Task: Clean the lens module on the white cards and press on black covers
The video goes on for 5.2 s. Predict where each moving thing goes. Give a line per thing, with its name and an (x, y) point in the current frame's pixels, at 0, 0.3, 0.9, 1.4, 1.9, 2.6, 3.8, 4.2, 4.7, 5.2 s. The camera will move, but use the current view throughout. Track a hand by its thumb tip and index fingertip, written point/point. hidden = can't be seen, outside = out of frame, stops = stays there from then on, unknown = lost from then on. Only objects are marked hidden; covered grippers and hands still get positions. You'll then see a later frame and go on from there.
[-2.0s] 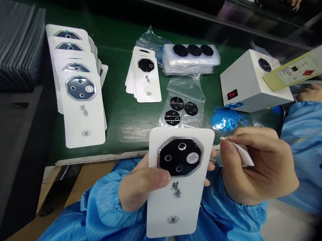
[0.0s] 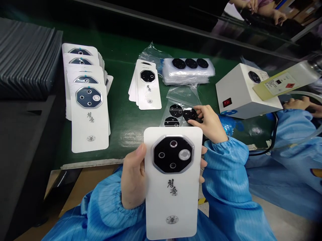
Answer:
white card with octagonal lens module: (173, 182) (172, 181) (171, 181) (169, 174) (172, 168) (173, 172) (176, 174) stops
black octagonal lens cover: (190, 114) (190, 115) (191, 114) (211, 115) (187, 177) (182, 151) (185, 153) stops
left hand: (155, 139)/(199, 140) (151, 137)/(199, 140) (157, 139)/(199, 140) (152, 132)/(183, 122) (154, 130)/(172, 117) (163, 134)/(181, 123) (175, 152)/(179, 125) (174, 153)/(181, 127) (173, 149)/(180, 125) (174, 151)/(182, 126)
right hand: (189, 120)/(193, 110) (189, 121)/(192, 110) (191, 119)/(195, 111) (209, 129)/(212, 112) (183, 199)/(193, 159) (178, 164)/(189, 140) (180, 168)/(189, 145) (179, 169)/(189, 146) (181, 162)/(188, 144) (181, 169)/(188, 144)

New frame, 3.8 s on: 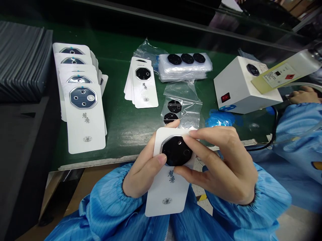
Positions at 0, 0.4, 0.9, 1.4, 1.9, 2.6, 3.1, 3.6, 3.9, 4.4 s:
white card with octagonal lens module: (170, 172) (169, 172) (170, 170) (171, 172) (170, 174) (174, 178) (176, 177) (176, 178) (178, 179) (180, 180)
left hand: (169, 150)/(174, 122) (169, 151)/(176, 124) (167, 146)/(175, 122) (168, 148)/(177, 123) (168, 150)/(177, 125) (169, 160)/(181, 130) (168, 160)/(181, 137) (167, 157)/(179, 134) (175, 167)/(185, 138) (178, 165)/(188, 139)
right hand: (176, 165)/(184, 142) (175, 166)/(183, 143) (176, 160)/(183, 141) (176, 166)/(183, 141) (178, 165)/(183, 142) (182, 172)/(186, 145) (185, 171)/(188, 144) (184, 169)/(188, 139) (185, 169)/(188, 140) (189, 166)/(187, 142)

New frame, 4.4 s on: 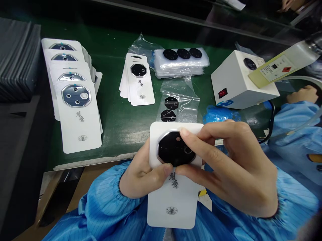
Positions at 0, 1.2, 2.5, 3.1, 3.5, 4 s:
white card with octagonal lens module: (174, 175) (177, 179) (179, 173) (185, 184) (186, 186) (181, 181)
black octagonal lens cover: (177, 148) (178, 151) (179, 150) (185, 154) (187, 157) (179, 151)
left hand: (173, 161)/(183, 134) (176, 166)/(186, 136) (175, 164)/(181, 136) (185, 171)/(189, 186) (185, 176)/(194, 189) (179, 165)/(203, 162)
right hand: (184, 162)/(181, 137) (186, 166)/(187, 134) (193, 140)/(202, 147) (200, 146)/(210, 154) (204, 147)/(213, 159) (192, 160)/(196, 170)

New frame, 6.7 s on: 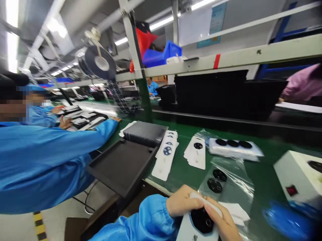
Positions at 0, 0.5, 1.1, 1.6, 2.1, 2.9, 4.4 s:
white card with octagonal lens module: (197, 233) (195, 218) (203, 168) (197, 153) stops
white card with octagonal lens module: (165, 161) (165, 161) (165, 161) (164, 156) (199, 199) (206, 208) (203, 202)
black octagonal lens cover: (202, 218) (199, 198) (203, 153) (195, 147) stops
blue protective film: (168, 151) (168, 151) (168, 151) (166, 149) (204, 180) (210, 188) (209, 188)
left hand: (206, 199)/(208, 200) (198, 200)/(199, 204) (172, 163)/(169, 153) (168, 162)/(165, 151) (199, 190)/(196, 172) (206, 194)/(203, 171) (204, 198)/(205, 171)

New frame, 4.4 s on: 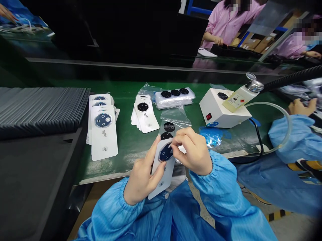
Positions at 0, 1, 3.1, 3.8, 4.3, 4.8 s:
white card with octagonal lens module: (162, 167) (169, 172) (225, 206) (154, 188) (144, 184) (140, 167)
small white cleaning wipe: (187, 150) (187, 150) (187, 150) hidden hidden (177, 150)
blue protective film: (166, 152) (169, 158) hidden hidden hidden hidden
left hand: (163, 161)/(159, 135) (165, 160)/(155, 131) (231, 190)/(219, 159) (160, 176)/(142, 145) (158, 179)/(136, 144) (141, 157)/(120, 136)
right hand: (175, 141)/(174, 147) (177, 162)/(177, 167) unknown

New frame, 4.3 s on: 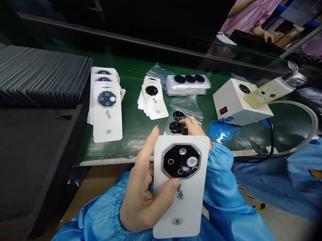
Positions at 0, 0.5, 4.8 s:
white card with octagonal lens module: (180, 186) (153, 160) (155, 149)
small white cleaning wipe: hidden (188, 142) (190, 129)
left hand: (176, 173)/(154, 129) (153, 145)/(128, 119) (153, 136)/(140, 119)
right hand: (174, 133)/(178, 124) (189, 135)/(186, 135) (187, 136)/(183, 134)

